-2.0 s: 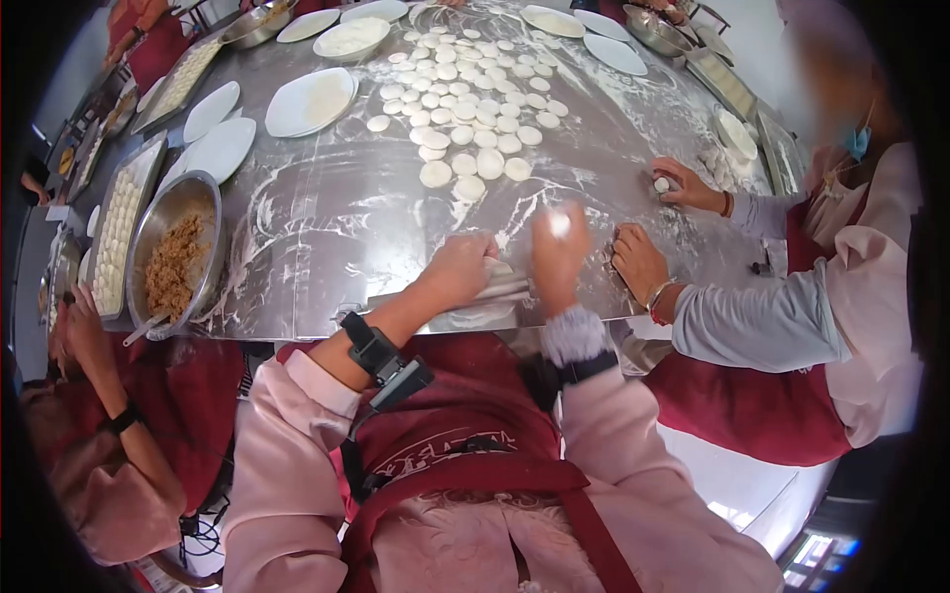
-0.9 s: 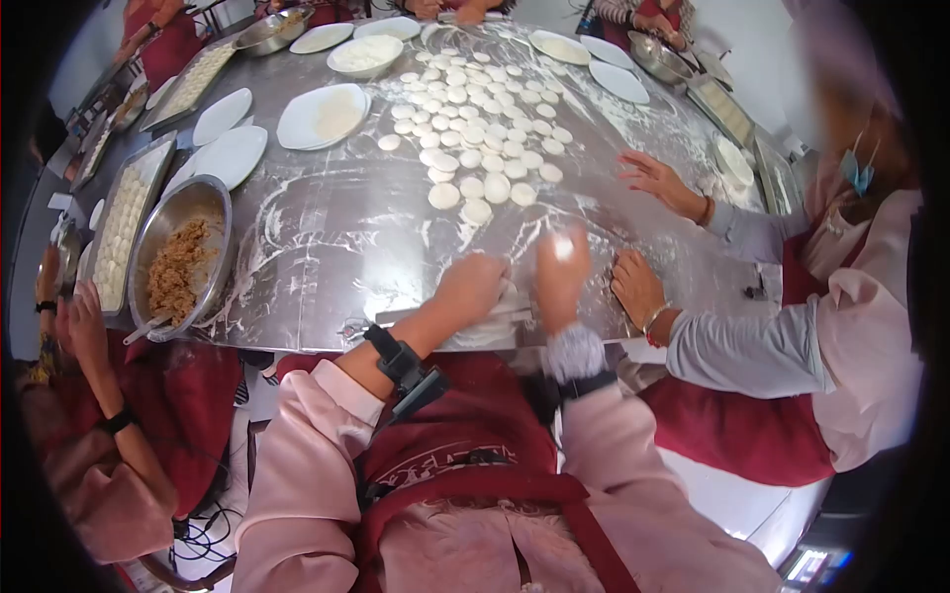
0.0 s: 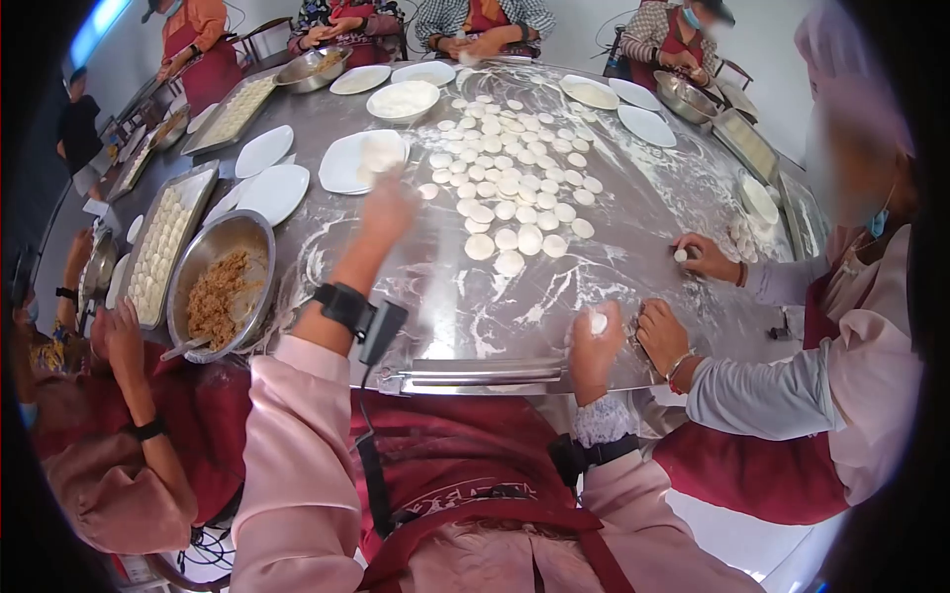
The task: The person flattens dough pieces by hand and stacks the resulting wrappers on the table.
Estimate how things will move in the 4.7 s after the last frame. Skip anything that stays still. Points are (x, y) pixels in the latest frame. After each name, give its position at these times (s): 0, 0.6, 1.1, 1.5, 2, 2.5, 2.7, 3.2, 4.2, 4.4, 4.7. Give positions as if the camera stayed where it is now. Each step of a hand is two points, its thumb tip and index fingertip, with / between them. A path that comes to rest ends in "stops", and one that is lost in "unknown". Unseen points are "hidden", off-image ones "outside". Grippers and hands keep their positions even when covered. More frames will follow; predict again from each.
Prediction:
metal rolling pin with handle: (482, 372) (494, 373) (512, 358) (515, 341) (530, 346) (518, 370) (527, 352) (511, 350) (504, 366) (488, 380) (482, 376)
round white dough piece: (479, 246) (469, 316) (526, 337) (520, 347) (530, 332) (528, 343) (529, 337) (519, 358) (513, 359) (488, 320) (380, 156)
left hand: (419, 191)/(399, 167) (472, 309)/(463, 298) (530, 315)/(527, 312) (530, 312)/(526, 307) (525, 316)/(526, 311) (523, 330)/(525, 323) (527, 330)/(529, 321) (525, 325)/(530, 320) (523, 333)/(528, 325) (481, 295)/(481, 291) (414, 224)/(410, 206)
right hand: (580, 315)/(588, 317) (581, 315)/(590, 320) (568, 279)/(580, 282) (561, 264)/(571, 265) (565, 272)/(580, 270) (577, 307)/(590, 304) (568, 286)/(582, 285) (566, 270)/(579, 277) (572, 289)/(580, 285) (585, 334)/(592, 336) (581, 318)/(588, 322)

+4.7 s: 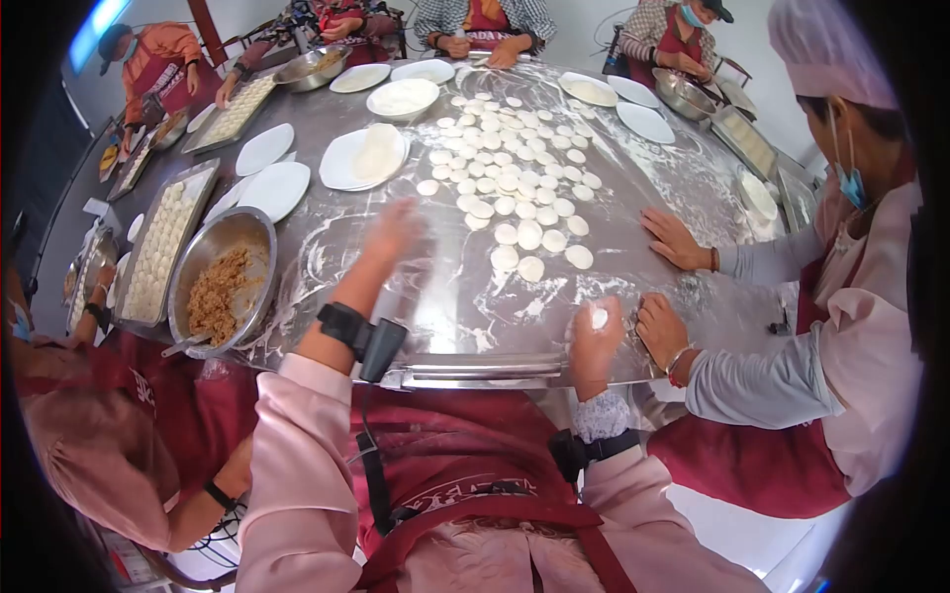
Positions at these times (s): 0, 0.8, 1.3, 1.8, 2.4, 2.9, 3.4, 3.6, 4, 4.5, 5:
metal rolling pin with handle: (482, 369) (506, 376) (507, 358) (505, 343) (510, 364) (506, 374) (506, 367) (512, 350) (505, 341) (504, 344) (500, 367)
round white dough piece: (505, 258) (518, 345) (529, 339) (519, 345) (530, 342) (522, 345) (525, 339) (521, 355) (517, 349) (515, 350) (522, 336)
left hand: (414, 219)/(410, 202) (522, 337)/(516, 328) (529, 335)/(523, 328) (530, 314)/(527, 312) (521, 324)/(521, 321) (518, 325)/(517, 320) (515, 328)/(518, 323) (529, 317)/(532, 313) (525, 311)/(530, 303) (521, 314)/(522, 308) (515, 327)/(517, 323)
right hand: (581, 311)/(588, 315) (586, 314)/(597, 318) (575, 292)/(586, 296) (564, 264)/(576, 265) (579, 299)/(590, 305) (583, 312)/(594, 315) (578, 302)/(588, 305) (569, 273)/(580, 275) (564, 262)/(576, 267) (565, 266)/(576, 267) (577, 288)/(584, 283)

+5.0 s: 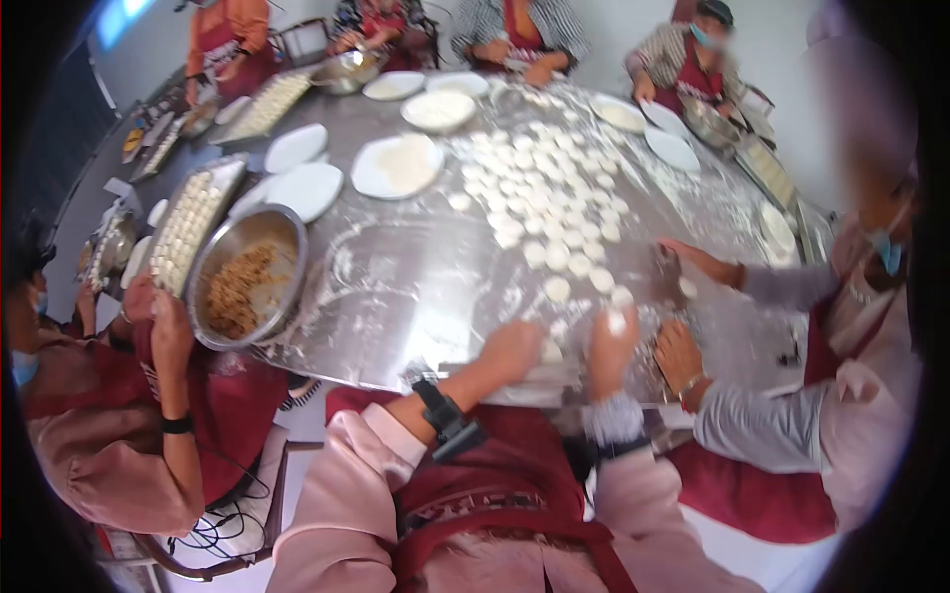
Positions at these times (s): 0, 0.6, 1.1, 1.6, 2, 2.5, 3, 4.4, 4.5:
metal rolling pin with handle: (522, 384) (508, 390) (525, 381) (529, 392) (535, 372) (531, 381) (531, 387) (528, 385) (534, 363)
round white dough piece: (545, 354) (505, 308) (412, 164) stops
round white dough piece: (557, 289) (557, 289) (561, 292) (536, 349) (549, 355) (552, 361) (549, 363) stops
left hand: (539, 346)/(540, 342) (512, 292)/(499, 281) (563, 290)/(573, 275) (537, 344)/(539, 335) (559, 336)/(556, 332) (552, 347)/(549, 342) (548, 345)/(545, 341) (537, 346)/(540, 342) (546, 339)/(548, 334)
right hand: (603, 312)/(609, 307) (609, 349)/(615, 354) (605, 332)/(615, 335) (612, 347)/(621, 350) (598, 304)/(608, 308) (601, 323)/(610, 326) (603, 325)/(612, 331) (602, 333)/(613, 337) (593, 292)/(604, 298)

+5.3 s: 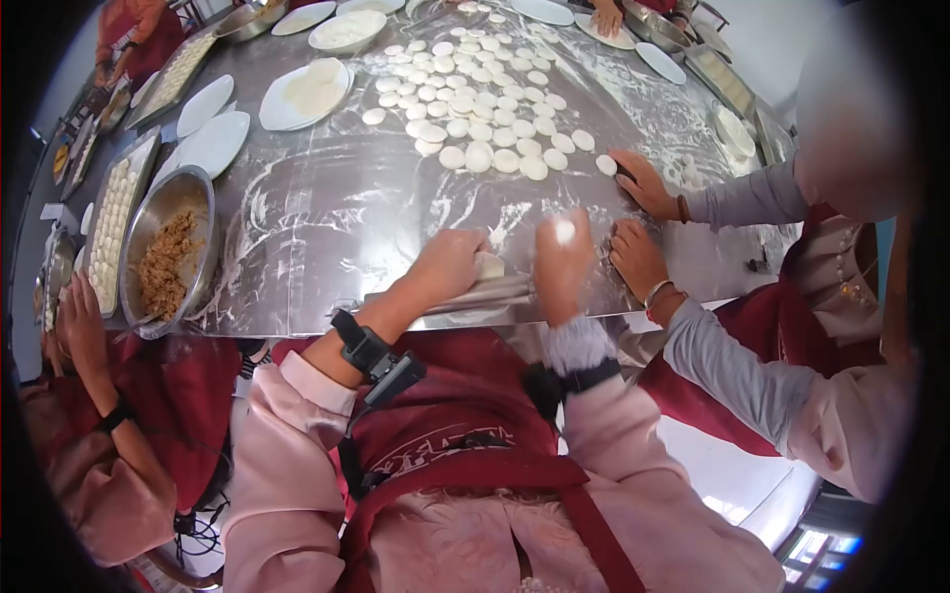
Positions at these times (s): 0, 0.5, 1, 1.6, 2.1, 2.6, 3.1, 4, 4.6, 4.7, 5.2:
metal rolling pin with handle: (472, 296) (468, 286) (460, 302) (444, 310) (464, 304) (466, 306) (471, 294) (468, 298) (478, 289) (471, 271) (473, 284)
round white dough piece: (488, 268) (482, 276) (477, 268) (312, 90) stops
round white dough piece: (451, 157) (451, 157) (451, 157) (451, 157) (448, 194) (473, 267) (491, 269) stops
left hand: (479, 256)/(484, 250) (480, 249)/(491, 245) (479, 263)/(474, 254) (350, 119)/(335, 100) (450, 205)/(453, 201) (481, 262)/(472, 251) (495, 255)/(487, 250) (483, 252)/(479, 248) (489, 253)/(490, 250) (496, 237)/(498, 235) (495, 237)/(496, 232)
right hand: (545, 224)/(557, 225) (536, 199)/(549, 204) (547, 232)/(559, 237) (553, 237)/(564, 243) (552, 235)/(563, 241) (547, 233)/(559, 241) (543, 223)/(553, 226) (541, 225)/(552, 230) (536, 207)/(549, 210) (527, 178)/(540, 183) (534, 198)/(549, 198)

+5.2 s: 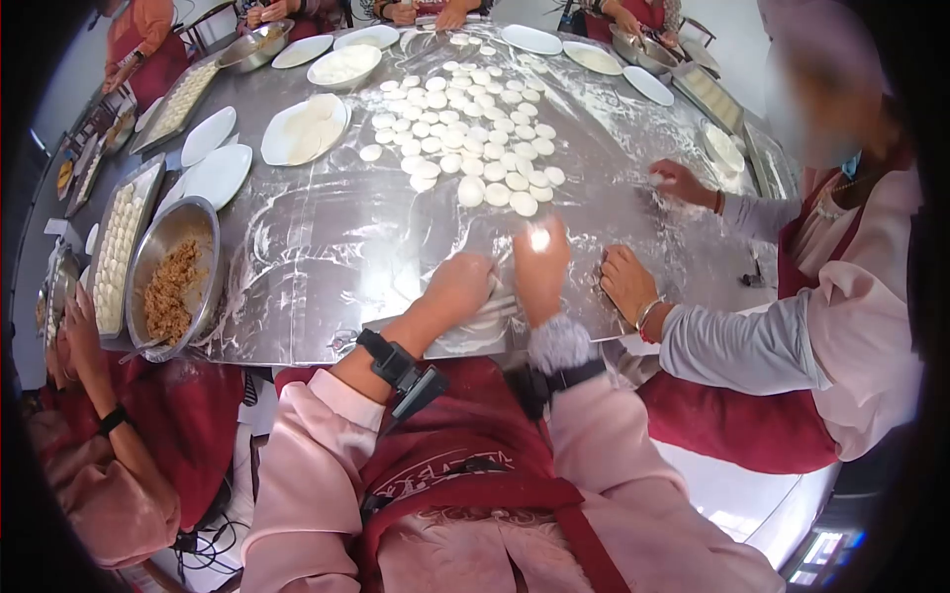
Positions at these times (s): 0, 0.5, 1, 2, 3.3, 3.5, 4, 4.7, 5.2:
metal rolling pin with handle: (466, 314) (462, 327) (461, 339) (441, 338) (468, 316) (466, 320) (461, 334) (465, 303) (467, 319)
round white dough piece: (484, 305) (486, 299) (477, 303) (415, 235) (313, 127) stops
round white dough piece: (471, 191) (471, 191) (471, 191) (471, 191) (488, 296) (480, 299) (480, 308) (483, 310) (489, 302)
left hand: (486, 269)/(488, 264) (478, 283)/(483, 278) (472, 283)/(475, 277) (405, 219)/(402, 215) (488, 288)/(489, 283) (478, 284)/(475, 280) (477, 289)/(469, 283) (489, 274)/(488, 272) (490, 275)/(488, 271)
right hand: (522, 231)/(536, 230) (532, 254)/(547, 259) (538, 266)/(550, 268) (540, 276)/(550, 279) (524, 237)/(536, 240) (530, 247)/(540, 251) (535, 265)/(546, 267) (513, 213)/(526, 215) (525, 236)/(539, 240)

